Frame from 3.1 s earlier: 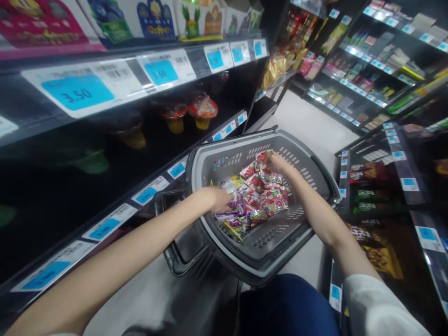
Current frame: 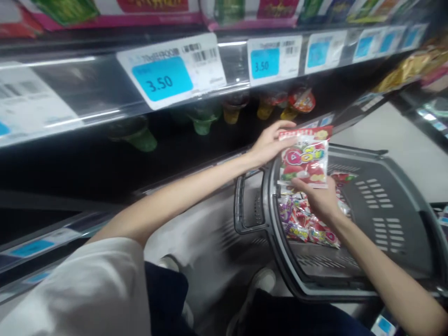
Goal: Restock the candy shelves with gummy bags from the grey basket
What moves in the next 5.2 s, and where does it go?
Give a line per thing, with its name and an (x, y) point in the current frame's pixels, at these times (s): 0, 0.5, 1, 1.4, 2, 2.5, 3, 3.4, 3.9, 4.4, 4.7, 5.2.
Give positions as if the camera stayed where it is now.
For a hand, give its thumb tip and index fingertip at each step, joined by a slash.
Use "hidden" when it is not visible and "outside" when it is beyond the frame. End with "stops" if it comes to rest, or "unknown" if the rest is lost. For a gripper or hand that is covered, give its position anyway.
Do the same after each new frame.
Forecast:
red and white lychee gummy bag: (305, 159) (300, 160) (299, 162) (298, 160) (298, 161) (306, 156) (289, 162) stops
left hand: (300, 141)/(296, 129) (294, 130)/(287, 130) (297, 130)/(288, 130) (297, 131)/(288, 131) (299, 137)/(292, 131) (300, 140)/(297, 134) (302, 137)/(289, 141) (299, 136)/(288, 141) (296, 139)/(288, 141) (293, 139)/(288, 141) (296, 139)/(288, 142) (292, 139)/(290, 140)
right hand: (291, 179)/(295, 176) (288, 185)/(296, 192) (285, 190)/(293, 196) (285, 190)/(292, 195) (284, 188)/(288, 192) (302, 184)/(302, 182) (295, 188)/(292, 192) (295, 190)/(293, 196) (294, 191)/(291, 195) (290, 191)/(289, 193) (290, 191)/(289, 194) (292, 188)/(291, 188)

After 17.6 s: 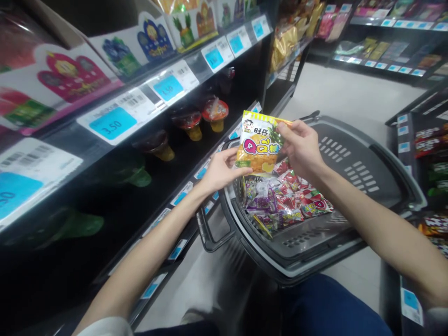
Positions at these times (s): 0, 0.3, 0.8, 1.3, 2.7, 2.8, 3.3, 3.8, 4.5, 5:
yellow pineapple gummy bag: (262, 143) (260, 146) (261, 147) (259, 144) (274, 162) (273, 161) (271, 160) (270, 160) (271, 152) (256, 129)
left hand: (254, 173)/(251, 152) (253, 178)/(249, 150) (252, 180)/(249, 148) (253, 176)/(249, 147) (256, 191)/(265, 194) (255, 189)/(266, 193) (251, 183)/(265, 189) (251, 182)/(263, 186) (249, 173)/(262, 171) (253, 154)/(249, 126)
right hand: (277, 122)/(284, 132) (276, 124)/(283, 133) (275, 126)/(283, 135) (275, 124)/(284, 135) (277, 126)/(281, 139) (277, 126)/(279, 138) (276, 128)/(274, 135) (275, 130)/(270, 134) (266, 158)/(265, 141) unknown

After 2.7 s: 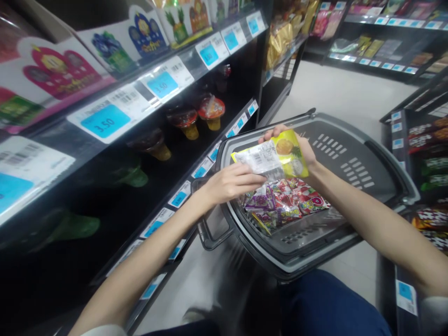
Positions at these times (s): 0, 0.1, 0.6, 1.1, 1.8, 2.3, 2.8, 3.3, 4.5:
yellow pineapple gummy bag: (271, 159) (270, 158) (268, 157) (267, 157) (266, 150) (251, 128) hidden hidden outside
left hand: (254, 189)/(263, 191) (252, 186)/(264, 190) (248, 181)/(262, 186) (249, 179)/(260, 183) (247, 170)/(259, 168) (250, 152)/(245, 124) (250, 153)/(251, 149) (244, 161)/(249, 157) (243, 165)/(250, 163)
right hand: (274, 122)/(277, 136) (274, 123)/(276, 135) (272, 125)/(271, 132) (272, 127)/(267, 131) (263, 155)/(262, 138) unknown

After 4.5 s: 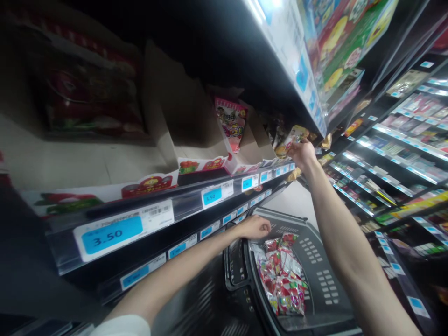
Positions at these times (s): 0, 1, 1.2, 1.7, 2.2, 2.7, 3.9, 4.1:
yellow pineapple gummy bag: (292, 141) (289, 139) (287, 141) (286, 140) (284, 139) (284, 137) (278, 143) hidden
right hand: (290, 142)/(296, 138) (286, 164)/(273, 160) (286, 161)/(277, 161) (285, 160)/(273, 156) (283, 157)/(276, 156) (276, 155)/(273, 155) (260, 271)/(263, 268) unknown

